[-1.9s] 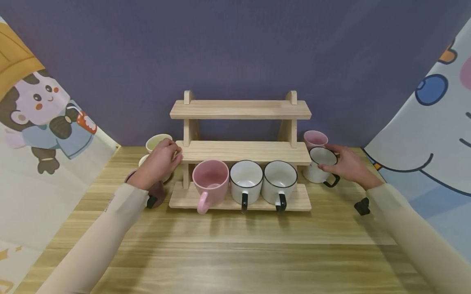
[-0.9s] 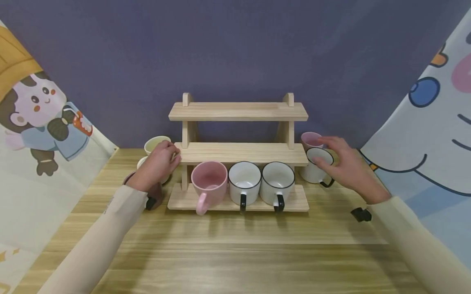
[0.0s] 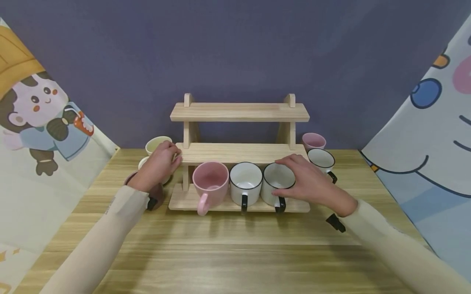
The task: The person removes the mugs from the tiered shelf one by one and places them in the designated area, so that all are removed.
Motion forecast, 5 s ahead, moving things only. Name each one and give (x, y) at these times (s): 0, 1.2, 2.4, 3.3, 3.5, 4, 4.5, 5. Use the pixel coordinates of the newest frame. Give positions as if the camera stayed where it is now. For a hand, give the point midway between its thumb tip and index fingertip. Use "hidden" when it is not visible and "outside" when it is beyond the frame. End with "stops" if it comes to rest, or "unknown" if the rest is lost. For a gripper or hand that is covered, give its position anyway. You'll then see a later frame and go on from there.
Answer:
white mug with black rim and handle: (278, 185) (289, 187) (330, 190) (325, 189) (326, 189) (329, 189) (327, 192) (327, 192)
right hand: (277, 179) (293, 182) (332, 183) (327, 183) (329, 183) (336, 183) (325, 172) (295, 170)

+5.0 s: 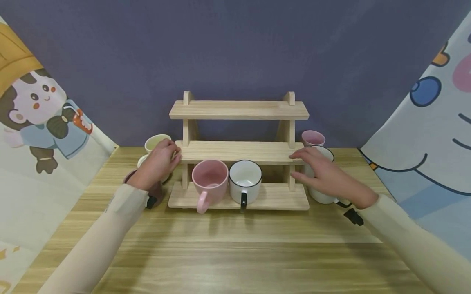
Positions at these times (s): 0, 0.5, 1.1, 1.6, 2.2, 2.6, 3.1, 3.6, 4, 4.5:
white mug with black rim and handle: (245, 182) (245, 182) (244, 183) (248, 184) (282, 187) (299, 198) (324, 206) (336, 211) stops
right hand: (294, 168) (258, 173) (241, 174) (246, 176) (281, 179) (299, 192) (327, 201) (340, 206) stops

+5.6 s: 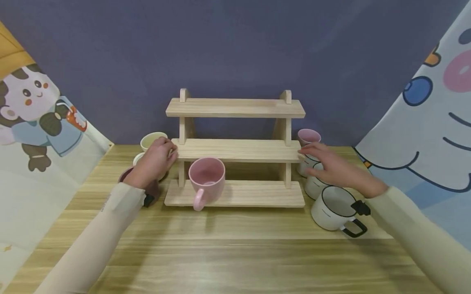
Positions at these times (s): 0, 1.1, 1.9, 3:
large pink mug: (208, 180) (208, 182) (197, 188) (127, 224)
left hand: (176, 151) (209, 163) (200, 184) (125, 219)
right hand: (305, 163) (297, 156) stops

